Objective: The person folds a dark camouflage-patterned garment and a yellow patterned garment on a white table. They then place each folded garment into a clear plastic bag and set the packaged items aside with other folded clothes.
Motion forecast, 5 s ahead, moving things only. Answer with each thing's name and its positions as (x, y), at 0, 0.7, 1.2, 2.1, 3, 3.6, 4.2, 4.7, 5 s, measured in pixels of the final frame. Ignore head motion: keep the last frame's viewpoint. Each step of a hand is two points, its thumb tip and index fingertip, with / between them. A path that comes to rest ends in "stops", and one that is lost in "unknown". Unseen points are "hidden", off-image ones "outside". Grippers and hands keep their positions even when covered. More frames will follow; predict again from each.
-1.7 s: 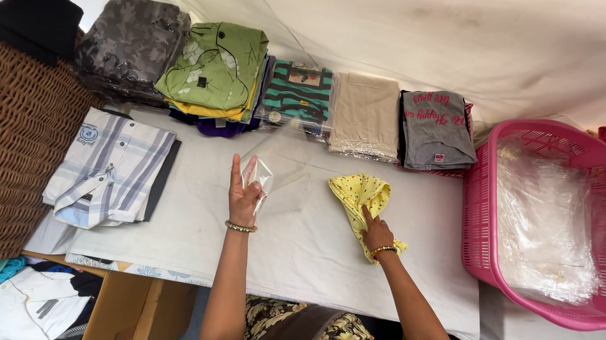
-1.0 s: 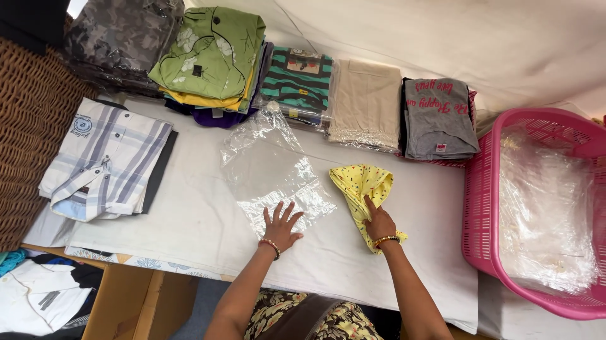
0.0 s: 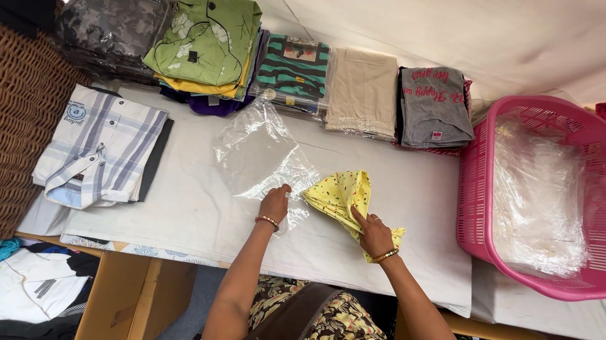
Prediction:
yellow patterned garment: (348, 206) (329, 225) (327, 202) (319, 204) stops
clear plastic bag: (265, 161) (285, 173) (304, 166) (304, 182) (295, 174) (284, 174) stops
left hand: (287, 199)/(290, 195) (305, 210)/(325, 187) (315, 225)/(344, 208) (238, 165)/(240, 165) (241, 162)/(253, 146) (265, 196)/(263, 169) (330, 261)/(342, 236) (329, 266)/(340, 241) (327, 266)/(345, 238)
right hand: (360, 235)/(350, 207) (339, 239)/(321, 214) (336, 227)/(334, 209) (334, 225)/(329, 202) (333, 222)/(330, 205) (347, 207)/(346, 186) (332, 201)/(332, 189) (321, 175)/(331, 168) (319, 186)/(315, 175)

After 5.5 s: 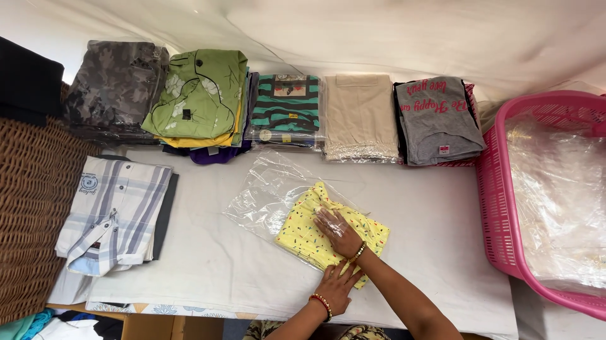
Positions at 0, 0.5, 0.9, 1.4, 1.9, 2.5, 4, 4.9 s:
yellow patterned garment: (330, 231) (329, 230) (329, 230) (328, 231) (315, 227) (287, 213) (293, 221) (305, 220)
clear plastic bag: (294, 206) (294, 206) (294, 206) (294, 206) (292, 212) (291, 213) (301, 227) (306, 222)
left hand: (349, 300)/(362, 269) (348, 301)/(361, 270) (348, 300)/(361, 269) (345, 280)/(358, 267) (347, 253)/(345, 246) (336, 254)/(344, 231) (318, 293)/(330, 270) (287, 285)/(290, 283)
right hand: (332, 226)/(316, 212) (314, 227)/(309, 204) (310, 223)/(308, 196) (362, 244)/(372, 220) (352, 269)/(350, 246) (331, 241)/(331, 228) (377, 234)/(377, 225) (358, 257)/(357, 254)

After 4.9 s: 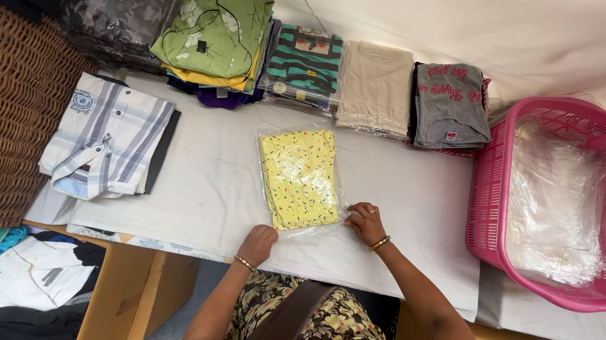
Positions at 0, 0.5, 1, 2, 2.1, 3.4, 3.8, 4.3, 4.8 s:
yellow patterned garment: (300, 179) (301, 181) (297, 181) (370, 154) (397, 159) (376, 100) (378, 97) (373, 93) (373, 93)
clear plastic bag: (301, 181) (302, 180) (300, 182) (365, 161) (396, 169) (373, 104) (375, 101) (371, 97) (371, 97)
left hand: (273, 239)/(277, 237) (276, 217)/(272, 222) (280, 217)/(274, 219) (348, 167)/(306, 133) (373, 167)/(348, 114) (367, 79)/(362, 48) (396, 95)/(393, 72) (405, 148)/(414, 123) (286, 254)/(288, 229)
right hand: (347, 223)/(346, 219) (342, 213)/(348, 219) (301, 233)/(300, 215) (392, 163)/(404, 138) (394, 155)/(406, 125) (410, 186)/(423, 182) (411, 183)/(425, 180) (413, 179)/(426, 176) (397, 183)/(412, 171)

